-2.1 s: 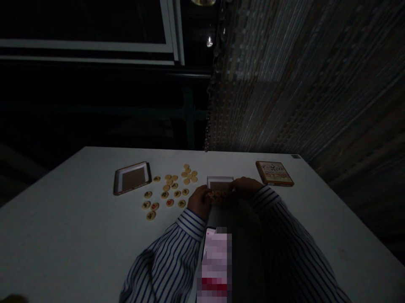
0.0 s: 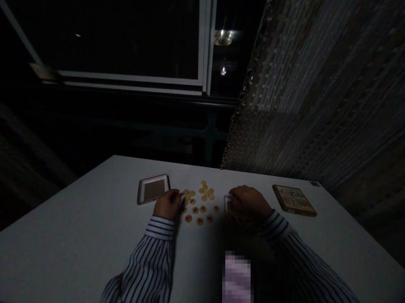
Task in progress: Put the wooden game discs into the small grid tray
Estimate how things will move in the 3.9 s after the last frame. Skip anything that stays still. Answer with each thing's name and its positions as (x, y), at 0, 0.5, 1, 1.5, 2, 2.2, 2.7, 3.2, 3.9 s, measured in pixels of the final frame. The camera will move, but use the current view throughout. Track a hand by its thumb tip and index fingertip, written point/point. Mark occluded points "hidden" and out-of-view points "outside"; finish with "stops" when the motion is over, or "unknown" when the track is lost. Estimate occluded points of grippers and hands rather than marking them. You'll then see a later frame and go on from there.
left hand: (180, 195)/(180, 192) (187, 202)/(186, 199) (187, 202)/(186, 200) (183, 191)/(183, 191) (181, 191)/(182, 190) (182, 192)/(182, 190) (187, 196)/(185, 190) (181, 198)/(179, 192) (180, 202)/(178, 200)
right hand: (233, 198)/(231, 196) (199, 197)/(196, 194) (194, 195)/(192, 193) (194, 195)/(191, 192) (187, 197)/(185, 192) (186, 198)/(184, 192) (188, 196)/(184, 192) (197, 190)/(192, 187) (208, 192)/(206, 192)

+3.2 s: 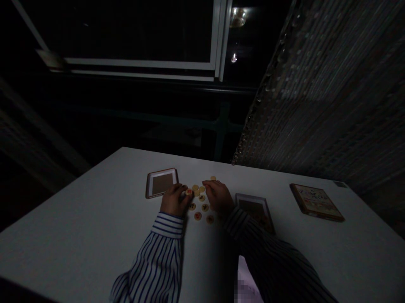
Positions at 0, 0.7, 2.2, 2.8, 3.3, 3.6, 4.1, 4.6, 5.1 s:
wooden disc with black character: (214, 195) (214, 195) (214, 195) (206, 189) (203, 194) (203, 194) (203, 191) (209, 193) (211, 197)
left hand: (190, 194)/(188, 188) (189, 198)/(187, 196) (193, 196)/(192, 190) (202, 198)/(200, 189) (203, 199)/(203, 190) (204, 198)/(204, 190) (202, 195)/(202, 189) (193, 194)/(194, 189) (194, 197)/(196, 193)
right hand: (207, 187)/(202, 183) (219, 189)/(216, 188) (214, 198)/(213, 192) (207, 192)/(204, 189) (205, 193)/(202, 193) (206, 194)/(204, 191) (205, 195)/(201, 188) (209, 196)/(209, 190) (211, 199)/(212, 194)

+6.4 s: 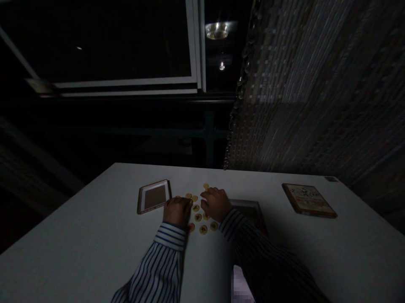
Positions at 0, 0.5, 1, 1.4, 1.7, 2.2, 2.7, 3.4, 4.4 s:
left hand: (191, 202)/(191, 204) (188, 197)/(189, 194) (189, 198)/(190, 198) (190, 200)/(190, 196) (186, 198)/(185, 197) (187, 202)/(189, 201) (187, 202)/(187, 203) (187, 202)/(187, 202) (193, 204)/(196, 200)
right hand: (203, 202)/(201, 197) (198, 199)/(195, 197) (194, 199)/(190, 197) (194, 198)/(191, 199) (196, 196)/(193, 195) (201, 195)/(199, 194) (206, 191)/(203, 190) (214, 193)/(212, 193) (212, 200)/(213, 197)

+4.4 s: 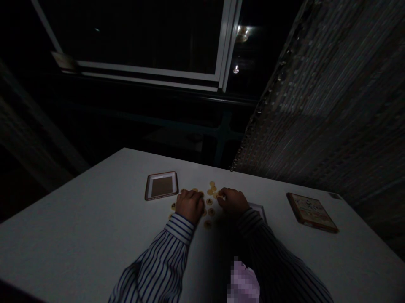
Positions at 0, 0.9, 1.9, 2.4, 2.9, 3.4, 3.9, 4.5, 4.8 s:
wooden disc with red character: (219, 197) (214, 198) (211, 195) (219, 196) (222, 200) hidden hidden hidden hidden
wooden disc with black character: (195, 190) (195, 190) (195, 190) (195, 190) (195, 190) (196, 191) (195, 191) (197, 185) (196, 178)
left hand: (201, 199)/(203, 195) (212, 203)/(212, 195) (210, 198)/(210, 194) (194, 188)/(194, 185) (191, 185)/(193, 183) (197, 191)/(199, 189) (197, 191)/(197, 190) (198, 184)/(198, 183) (197, 178)/(198, 175)
right hand: (219, 198)/(219, 195) (215, 196)/(213, 197) (213, 199)/(209, 192) (219, 199)/(220, 196) (222, 201)/(224, 200) (222, 193)/(221, 188) (221, 193)/(219, 189) stops

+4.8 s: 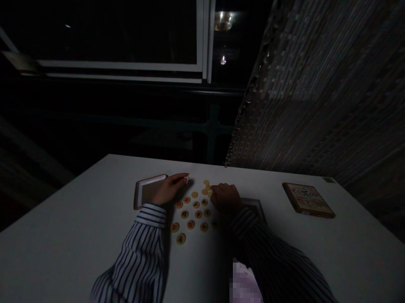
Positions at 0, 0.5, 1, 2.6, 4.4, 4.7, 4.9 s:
wooden disc with black character: (195, 194) (195, 194) (195, 194) (195, 194) (193, 194) (192, 186) (192, 180)
right hand: (214, 194)/(211, 189) (214, 194)/(211, 189) (214, 194)/(211, 190) (215, 176)/(211, 170) (195, 195)/(196, 196) (193, 187)/(192, 187) (195, 181)/(192, 182)

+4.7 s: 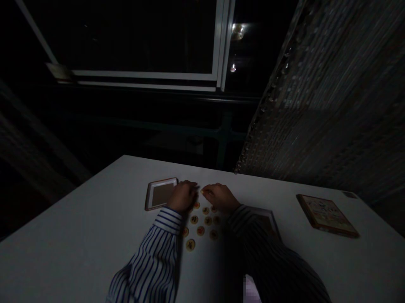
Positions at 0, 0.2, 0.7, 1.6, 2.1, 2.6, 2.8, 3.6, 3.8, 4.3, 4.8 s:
wooden disc with black character: (202, 192) (204, 186) (206, 185) (205, 191) (206, 197) (206, 198) (206, 199) (207, 201) hidden hidden hidden
wooden disc with black character: (215, 198) (215, 198) (215, 198) (215, 198) (215, 198) (215, 198) (214, 197) (214, 189) (211, 185) stops
right hand: (204, 193)/(202, 193) (206, 187)/(203, 187) (210, 185)/(207, 188) (217, 179)/(213, 179) (225, 191)/(222, 190) (219, 199)/(217, 194) (214, 201)/(213, 195) (214, 192)/(212, 186) (212, 187)/(210, 183) (215, 183)/(209, 184) (214, 184)/(210, 185)

